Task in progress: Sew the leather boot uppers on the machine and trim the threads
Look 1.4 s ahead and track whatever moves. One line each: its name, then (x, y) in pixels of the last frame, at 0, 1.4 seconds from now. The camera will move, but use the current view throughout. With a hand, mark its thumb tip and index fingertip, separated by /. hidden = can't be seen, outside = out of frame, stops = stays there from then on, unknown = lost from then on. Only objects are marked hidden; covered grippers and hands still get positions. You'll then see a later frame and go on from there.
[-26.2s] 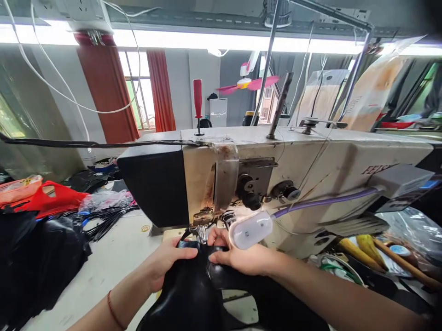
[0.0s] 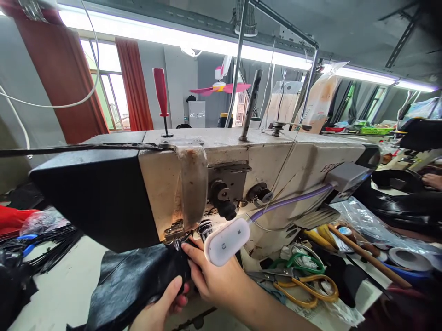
black leather boot upper: (142, 280) (125, 272)
left hand: (179, 277)/(183, 289) (177, 246)/(178, 254)

